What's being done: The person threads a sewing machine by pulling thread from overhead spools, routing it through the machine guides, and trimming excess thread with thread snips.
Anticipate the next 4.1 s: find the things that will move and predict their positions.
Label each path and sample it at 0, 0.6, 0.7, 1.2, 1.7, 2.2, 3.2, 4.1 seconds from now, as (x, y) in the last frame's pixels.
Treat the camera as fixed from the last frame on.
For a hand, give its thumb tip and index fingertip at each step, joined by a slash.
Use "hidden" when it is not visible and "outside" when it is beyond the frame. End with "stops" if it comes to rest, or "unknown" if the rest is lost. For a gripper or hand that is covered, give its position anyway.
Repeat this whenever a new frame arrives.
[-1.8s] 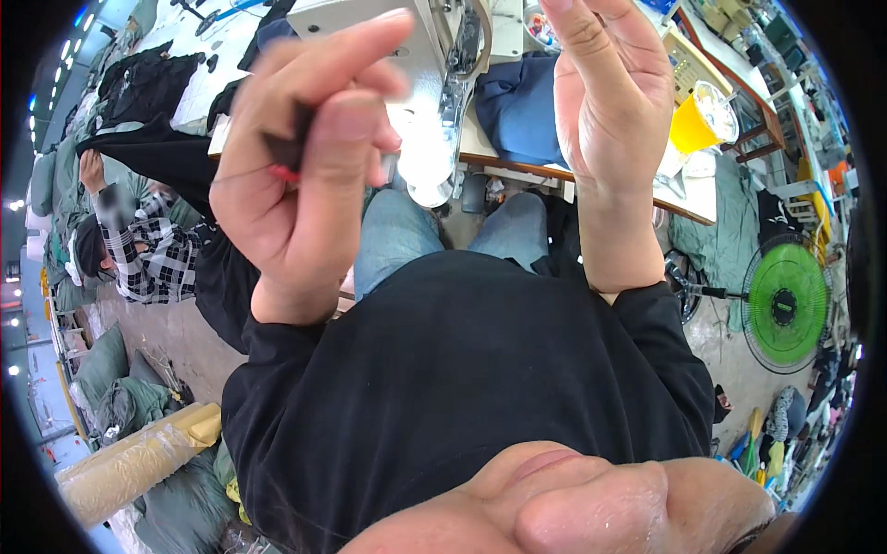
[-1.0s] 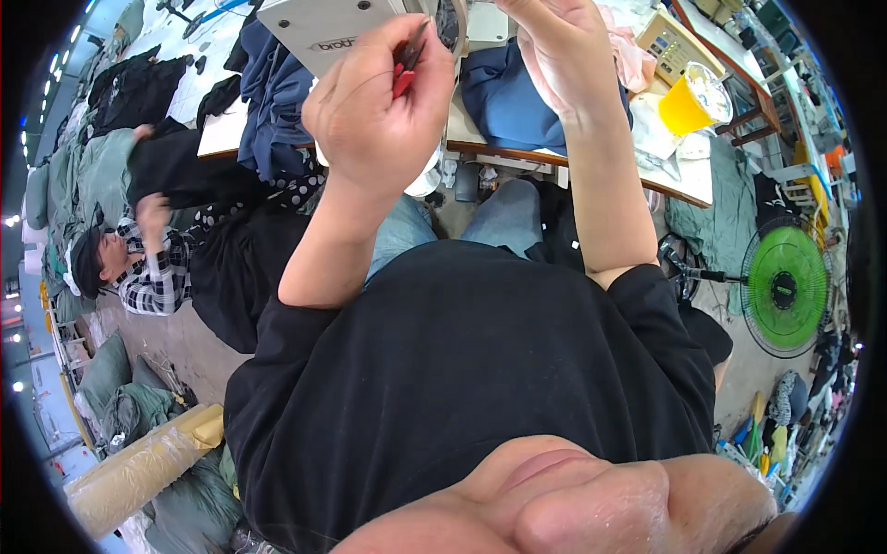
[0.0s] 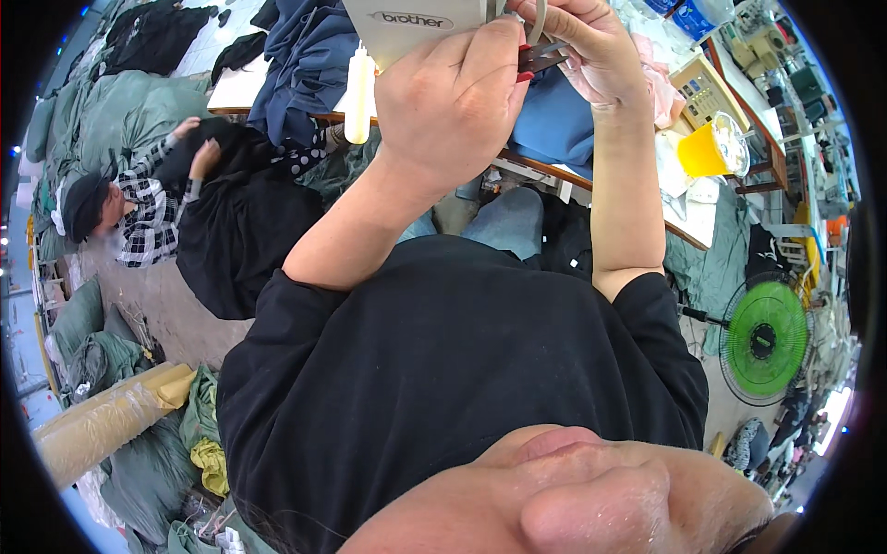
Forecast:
red-handled thread snips: (535, 61) (435, 191) (418, 183) (405, 187) (383, 185) (340, 73) hidden hidden
dark sewing thread strand: (464, 86) (377, 205) (363, 197) (352, 205) hidden hidden hidden hidden
left hand: (506, 58)/(516, 33) (472, 125)/(483, 93) (455, 124)/(459, 92) (433, 137)/(440, 105) (397, 132)/(402, 110) (347, 84)/(341, 74) (407, 73)/(398, 68) (379, 56)/(370, 58)
right hand: (536, 8)/(516, 5) outside outside outside outside outside (505, 63)/(503, 65) outside

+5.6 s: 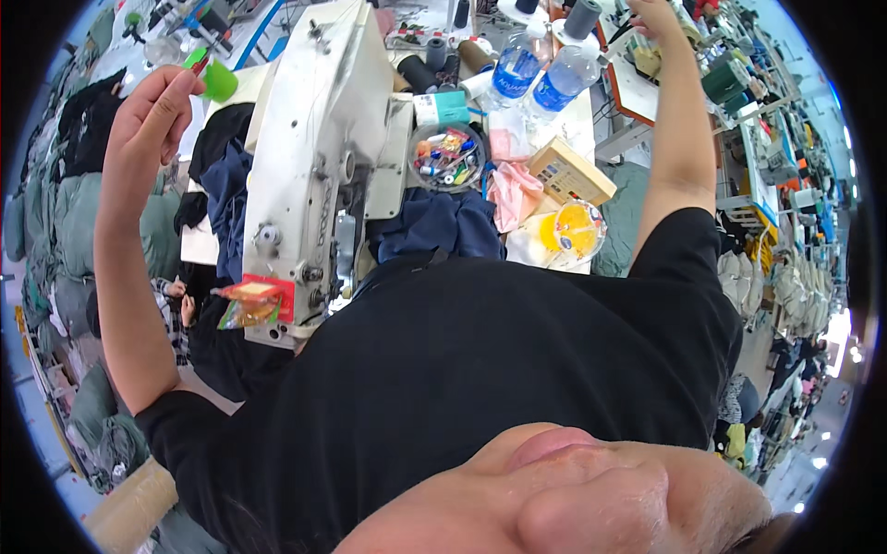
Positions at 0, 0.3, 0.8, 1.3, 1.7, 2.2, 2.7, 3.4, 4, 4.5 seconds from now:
red-handled thread snips: (198, 66) outside outside hidden hidden hidden hidden hidden hidden hidden
left hand: (183, 79)/(197, 93) outside outside outside outside outside outside outside outside outside
right hand: (629, 3)/(630, 8) outside outside outside outside outside outside outside outside outside

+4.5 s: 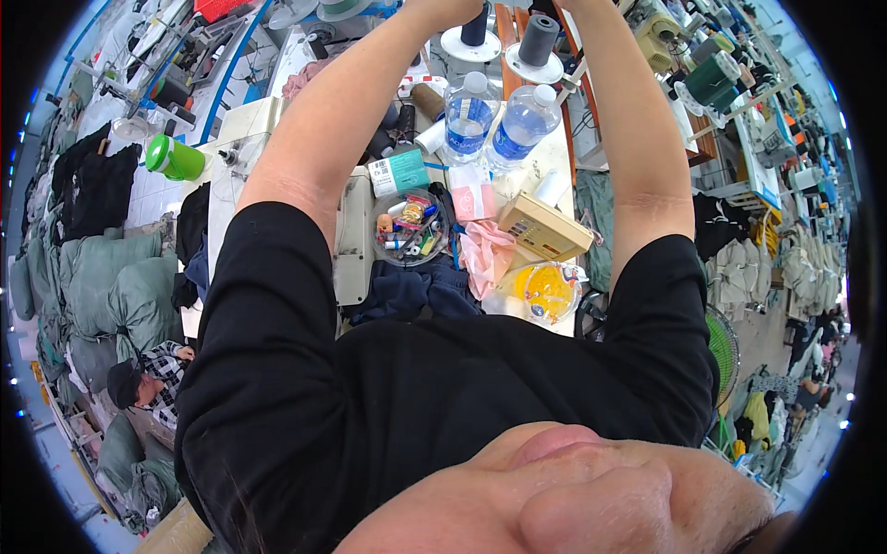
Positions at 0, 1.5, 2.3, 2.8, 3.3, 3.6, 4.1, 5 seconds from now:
right hand: outside outside outside outside outside outside outside (561, 5)/(562, 6)

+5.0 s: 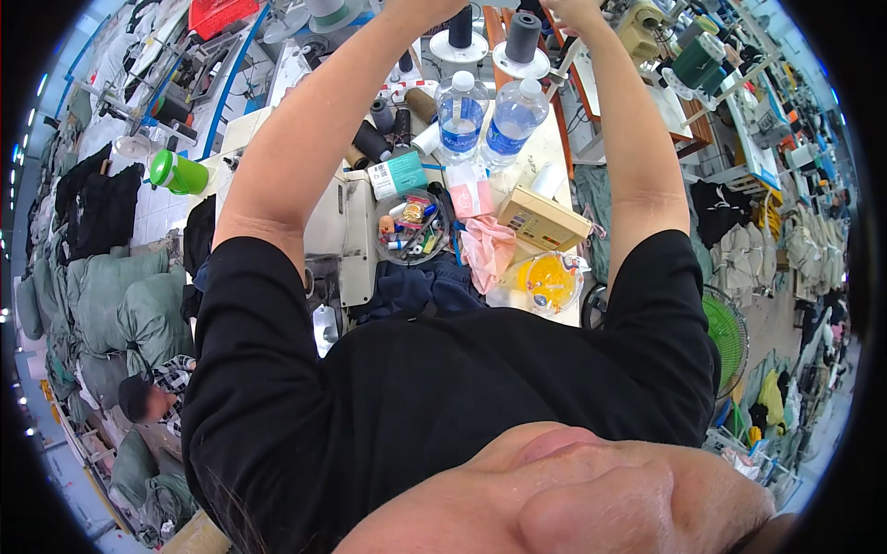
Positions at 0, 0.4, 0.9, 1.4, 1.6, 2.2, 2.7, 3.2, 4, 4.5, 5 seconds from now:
red-handled thread snips: hidden hidden hidden hidden hidden hidden hidden outside (538, 36) (560, 17) outside
left hand: outside outside outside outside outside outside outside outside (517, 38)/(528, 27) (542, 19)/(551, 13) outside
right hand: (545, 3)/(546, 3) (523, 65)/(512, 55) outside outside outside outside outside outside outside outside outside

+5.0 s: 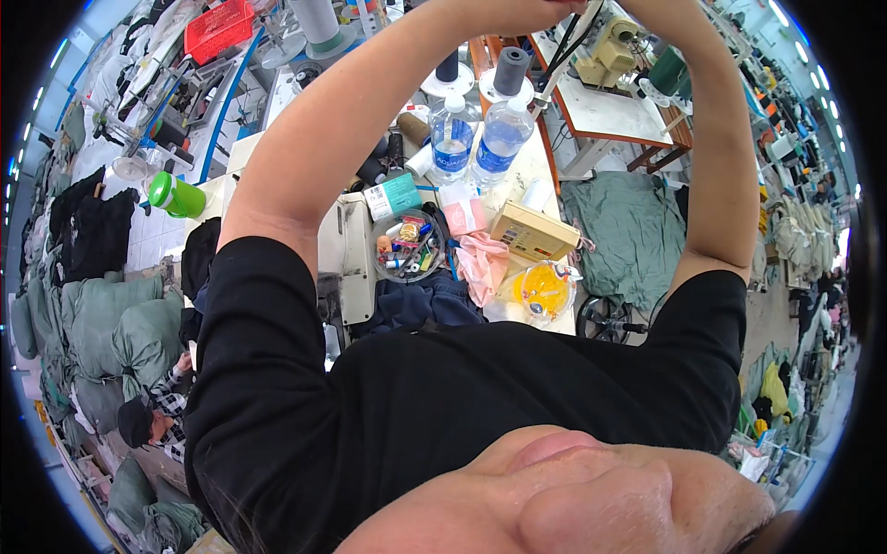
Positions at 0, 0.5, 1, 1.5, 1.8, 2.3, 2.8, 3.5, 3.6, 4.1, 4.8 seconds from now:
red-handled thread snips: (570, 4) hidden hidden hidden hidden hidden (139, 417) (259, 339) (262, 334) hidden hidden
left hand: outside outside outside outside outside outside (124, 382)/(144, 371) (266, 340)/(262, 331) (268, 334)/(262, 323) (276, 336)/(269, 326) (300, 351)/(288, 342)
right hand: outside outside outside outside outside (622, 4)/(621, 9) (516, 167)/(523, 135) (339, 402)/(328, 380) (345, 396)/(334, 377) (370, 398)/(365, 390) (340, 413)/(336, 402)

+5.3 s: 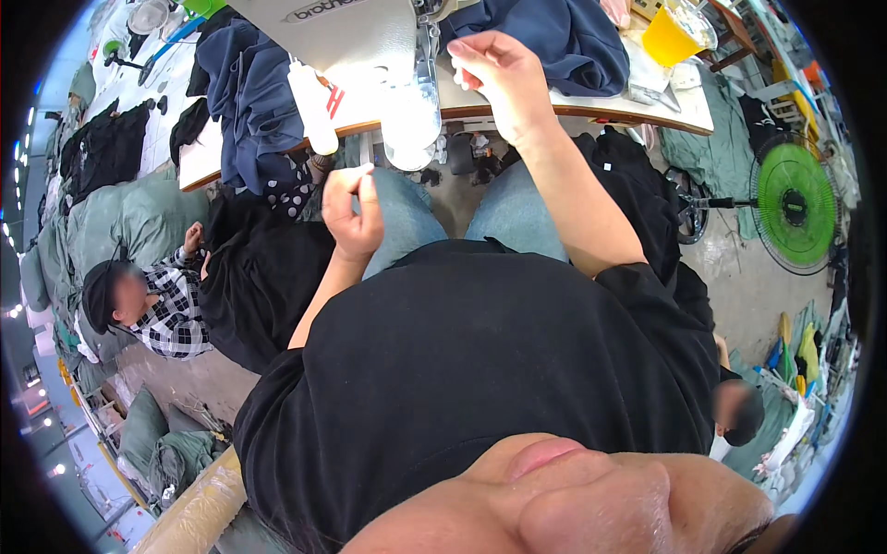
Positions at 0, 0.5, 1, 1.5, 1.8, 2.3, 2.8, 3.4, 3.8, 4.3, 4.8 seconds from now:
dark sewing thread strand: (413, 114) (438, 167) (447, 173) (472, 59) outside outside (461, 65) (449, 131) (449, 117) (429, 129) (435, 128)
left hand: (363, 179)/(368, 169) (417, 193)/(423, 183) (429, 186)/(441, 173) (570, 86)/(594, 74) outside outside (531, 47)/(534, 32) (516, 126)/(526, 103) (500, 119)/(506, 98) (495, 121)/(508, 102) (500, 98)/(508, 86)
right hand: (454, 49)/(454, 50) outside outside unknown

